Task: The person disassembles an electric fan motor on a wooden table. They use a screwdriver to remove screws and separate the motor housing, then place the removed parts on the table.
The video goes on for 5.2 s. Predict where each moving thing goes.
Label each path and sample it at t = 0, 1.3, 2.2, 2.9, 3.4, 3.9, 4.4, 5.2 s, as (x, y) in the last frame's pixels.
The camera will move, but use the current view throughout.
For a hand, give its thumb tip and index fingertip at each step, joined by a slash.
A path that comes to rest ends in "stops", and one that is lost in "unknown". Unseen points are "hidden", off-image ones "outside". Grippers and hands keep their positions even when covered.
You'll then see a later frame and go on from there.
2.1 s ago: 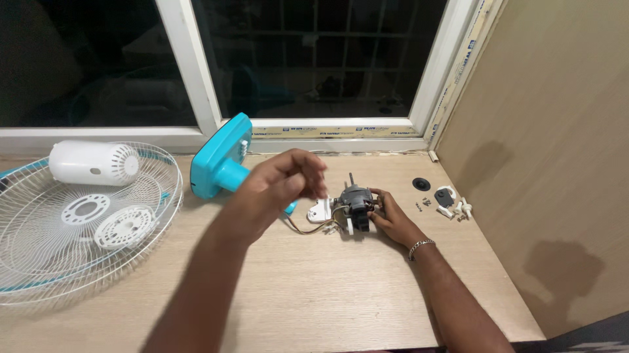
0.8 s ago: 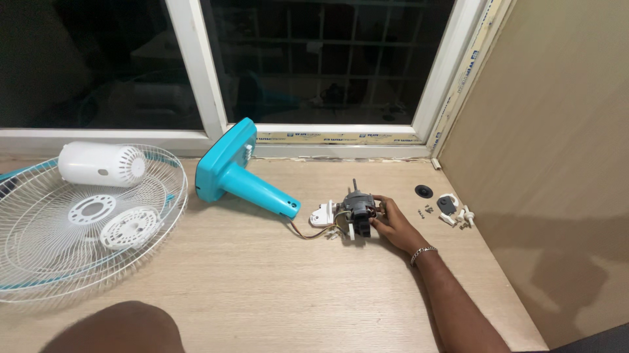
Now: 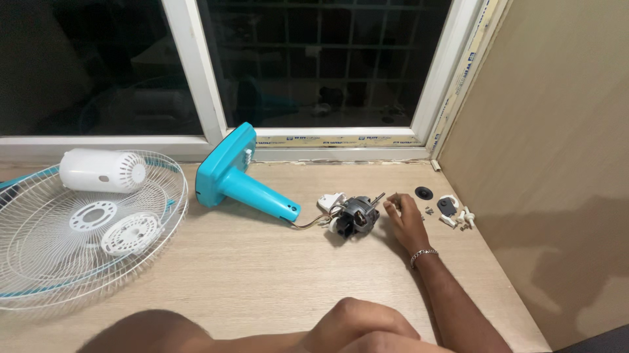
grey fan motor with white bracket: (358, 215) (358, 216) (354, 217) (337, 207) (348, 213) stops
left hand: outside (324, 222)/(342, 201) (358, 232)/(337, 209) (334, 213)/(323, 206) (348, 229)/(332, 212) (354, 234)/(333, 212) (356, 236)/(331, 211) (348, 235)/(319, 202)
right hand: (384, 204)/(389, 203) (385, 208)/(390, 222) (392, 208)/(397, 212) (383, 206)/(388, 211) (383, 203)/(389, 209) (389, 204)/(386, 207) (382, 204)/(385, 200) (384, 207)/(396, 203)

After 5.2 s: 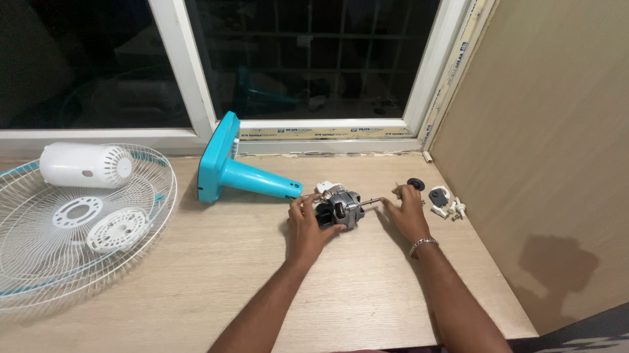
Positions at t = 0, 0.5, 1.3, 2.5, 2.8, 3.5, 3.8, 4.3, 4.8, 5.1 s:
grey fan motor with white bracket: (343, 209) (344, 207) (351, 196) (353, 189) (353, 188) (353, 185) (355, 185) (353, 186) (360, 192) (354, 196)
turquoise fan base: (232, 172) (232, 172) (236, 169) (233, 171) (232, 172) (242, 183) (247, 186) (250, 189) (235, 189) (235, 189)
left hand: (343, 229)/(314, 195) (333, 233)/(321, 207) (256, 185)/(241, 184) (259, 184)/(252, 180) (258, 186)/(254, 180) (270, 197)/(265, 189) (275, 194)/(273, 203) (312, 205)/(296, 219) (364, 218)/(356, 184) (361, 217)/(352, 185)
right hand: (380, 200)/(392, 196) (352, 225)/(367, 197) (339, 231)/(354, 198) (369, 206)/(380, 200) (373, 204)/(380, 194) (372, 206)/(382, 198) (373, 205)/(381, 202) (376, 202)/(387, 206) (376, 198)/(386, 204) (371, 202)/(380, 206)

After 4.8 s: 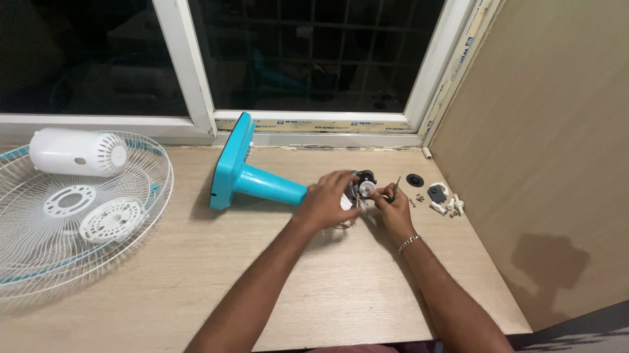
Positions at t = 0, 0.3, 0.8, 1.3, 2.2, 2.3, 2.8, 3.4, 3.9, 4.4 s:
grey fan motor with white bracket: (357, 186) (350, 189) (336, 198) (333, 195) (337, 197) (337, 197) (337, 197) (332, 196) (335, 201) (336, 201)
green-handled screwdriver: (395, 190) (389, 191) (375, 199) (371, 196) (371, 198) (377, 197) (376, 203) (380, 192) (372, 196) (372, 197)
left hand: (360, 212)/(354, 178) (358, 211)/(349, 178) (344, 212)/(358, 191) (340, 207)/(349, 188) (344, 212)/(353, 189) (343, 213)/(353, 190) (347, 208)/(354, 189) (344, 209)/(351, 187) (347, 214)/(353, 192) (348, 214)/(353, 192)
right hand: (372, 192)/(383, 198) (368, 196)/(376, 200) (359, 200)/(372, 205) (370, 201)/(360, 190) (361, 203)/(363, 199) (366, 200)/(368, 194) (360, 200)/(368, 202) (364, 199)/(399, 175) (363, 202)/(381, 186) (363, 202)/(382, 188)

